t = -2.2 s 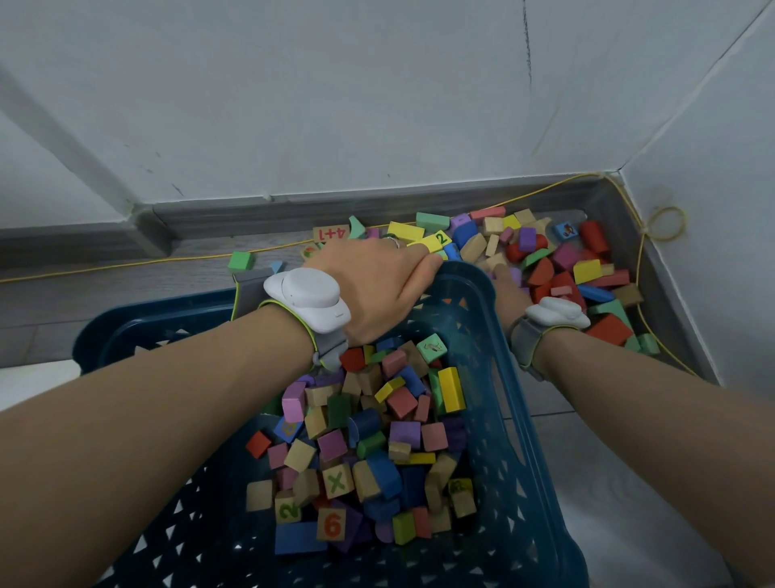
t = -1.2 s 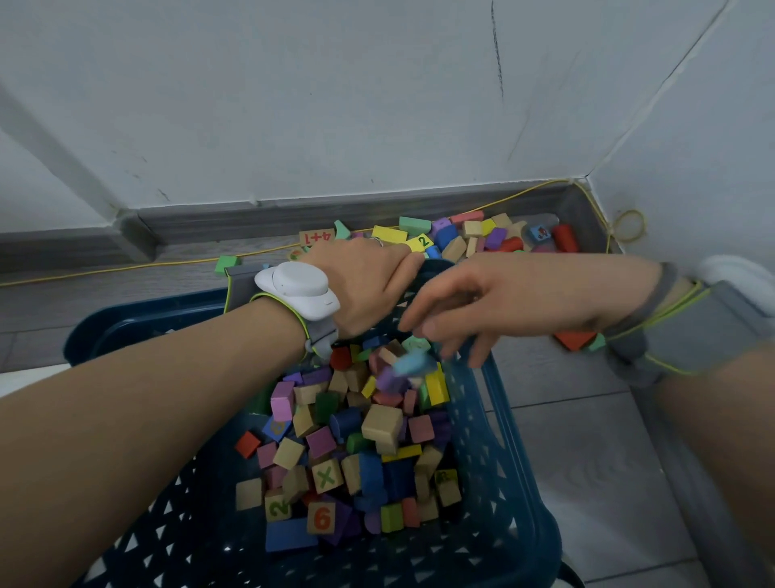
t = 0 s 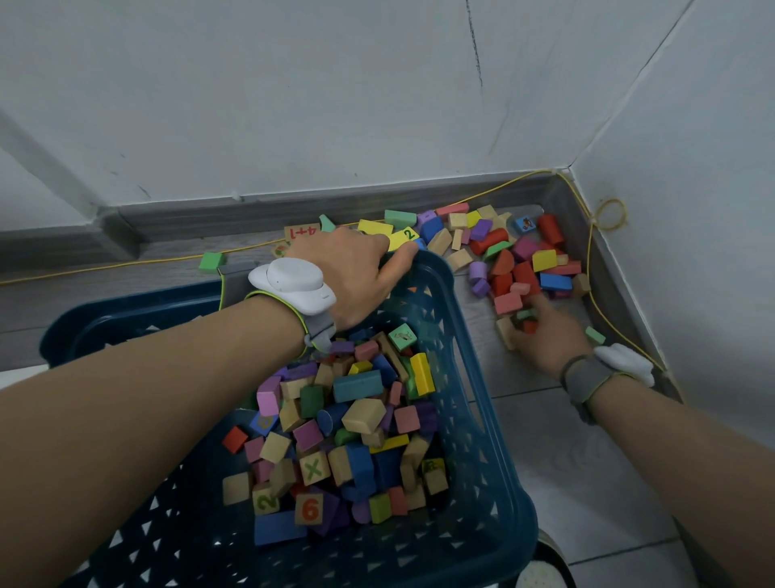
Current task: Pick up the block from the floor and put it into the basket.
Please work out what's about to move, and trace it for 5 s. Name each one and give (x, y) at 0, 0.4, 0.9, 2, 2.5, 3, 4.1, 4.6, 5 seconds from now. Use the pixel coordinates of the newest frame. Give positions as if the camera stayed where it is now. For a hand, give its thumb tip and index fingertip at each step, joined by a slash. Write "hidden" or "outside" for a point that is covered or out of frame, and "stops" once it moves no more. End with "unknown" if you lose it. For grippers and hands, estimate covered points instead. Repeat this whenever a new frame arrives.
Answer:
green arch and red half-round blocks: (526, 321) (476, 242) (398, 403) stops
small light green block: (595, 335) (595, 335) (595, 335) (490, 319) (405, 373) (406, 349) hidden hidden hidden
plain wooden rectangular block: (506, 332) (506, 332) (506, 332) (476, 305) (344, 377) hidden hidden hidden hidden
handful of pink and red blocks: (510, 301) (510, 301) (510, 301) (510, 301) (510, 301) (497, 302) (412, 322) (392, 346) (392, 346)
right hand: (507, 321)/(520, 306) (453, 249)/(423, 219) (528, 269)/(529, 267) (468, 295)/(470, 300) (432, 248)/(421, 242) (481, 316)/(489, 274) (438, 268)/(405, 264) (482, 317)/(500, 261) (473, 306)/(496, 263)

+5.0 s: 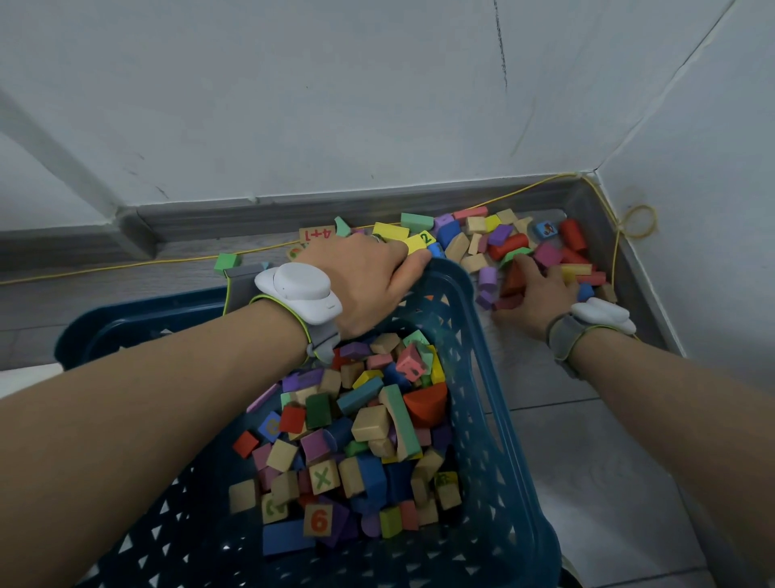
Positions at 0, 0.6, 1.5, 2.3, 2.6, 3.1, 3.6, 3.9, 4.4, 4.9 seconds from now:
handful of red blocks: (513, 284) (501, 297) (526, 241) (397, 481) stops
chunky blue block: hidden hidden (524, 341) (511, 338) (489, 303) (485, 284) (423, 355) (346, 444) stops
handful of yellow, magenta and blue blocks: hidden hidden hidden (564, 294) (564, 294) (564, 294) (564, 294) (564, 294) (536, 300) (529, 316)
right hand: (490, 314)/(515, 269) (499, 318)/(505, 290) (514, 245)/(508, 231) (509, 361)/(506, 322) (478, 311)/(485, 281) (468, 292)/(470, 290) (436, 265)/(412, 266) (533, 295)/(537, 266) (532, 328)/(529, 284) (518, 328)/(523, 307)

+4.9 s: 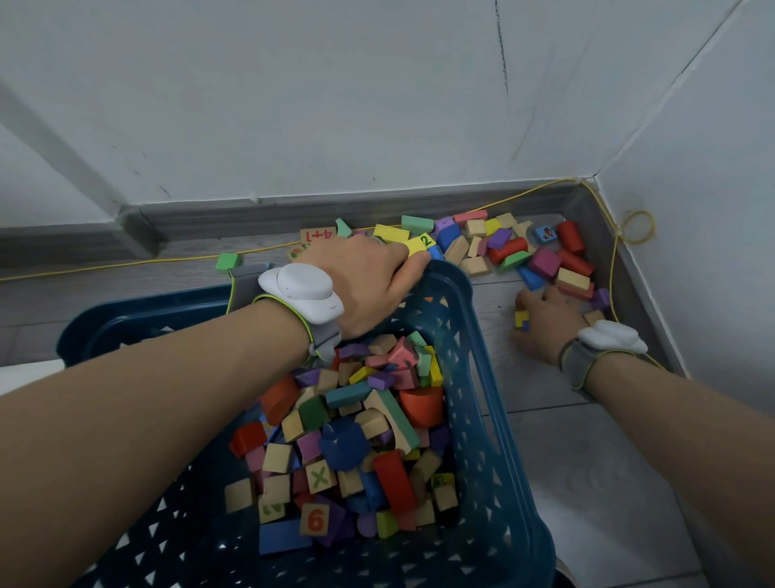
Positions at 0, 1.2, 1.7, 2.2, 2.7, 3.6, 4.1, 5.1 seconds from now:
handful of yellow, magenta and blue blocks: (528, 319) (406, 372) stops
handful of salmon, purple and wooden blocks: (578, 287) (578, 287) (566, 282) (565, 283) (549, 287) (531, 292) (526, 299) (311, 430)
right hand: (517, 331)/(522, 310) (559, 324)/(569, 293) (573, 309)/(578, 286) (557, 313)/(581, 288) (543, 315)/(556, 275) (512, 309)/(535, 271) (504, 316)/(535, 293) (498, 303)/(495, 277)

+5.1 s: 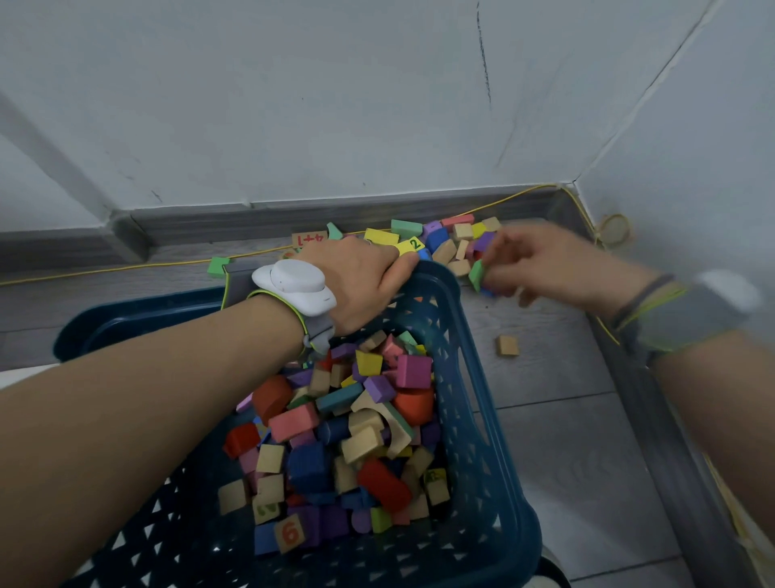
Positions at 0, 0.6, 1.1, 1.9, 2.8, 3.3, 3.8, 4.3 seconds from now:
magenta block and small wooden cube: hidden (494, 279) (486, 287) (484, 298) (364, 413) (308, 449) stops
handful of green and wooden blocks: (472, 274) (472, 274) (472, 274) (472, 274) (472, 274) (474, 283) (474, 290) (475, 297)
right hand: (484, 302)/(482, 277) (502, 288)/(503, 266) (482, 298)/(491, 268) (474, 309)/(489, 286) (448, 257)/(434, 233) (450, 289)/(455, 261) (451, 297)/(452, 288) (463, 304)/(465, 300)

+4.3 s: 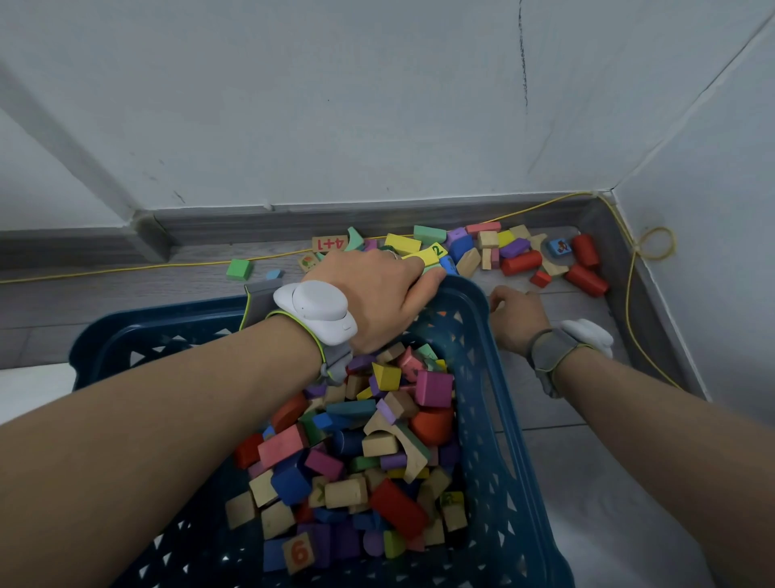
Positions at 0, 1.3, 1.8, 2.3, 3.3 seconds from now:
handful of green and wooden blocks: (499, 308) (428, 516) stops
left hand: (443, 269)/(408, 285) (443, 269)/(408, 283) (443, 269)/(411, 283) (441, 270)/(411, 284) (388, 267)/(363, 288)
right hand: (487, 317)/(489, 312) (445, 300)/(447, 280) unknown

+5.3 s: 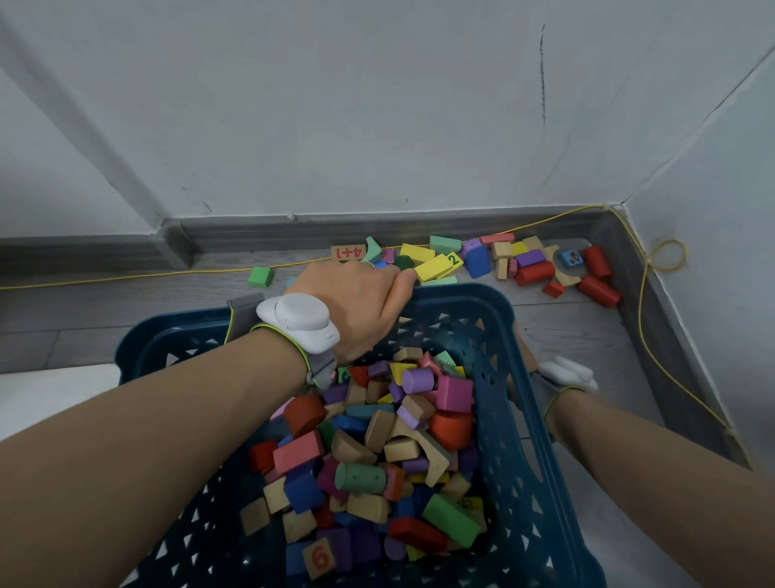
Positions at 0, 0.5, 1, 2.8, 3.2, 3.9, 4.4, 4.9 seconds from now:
blue cylinder with wooden block: hidden hidden (487, 320) (437, 385) stops
purple block and wooden wedge: hidden hidden hidden hidden (486, 264) (416, 453) stops
left hand: (413, 276)/(388, 292) (414, 272)/(388, 297) (414, 272)/(386, 293) (472, 256)/(434, 291) (457, 266)/(437, 279) (469, 253)/(452, 283) (468, 258)/(449, 274) (470, 252)/(451, 277)

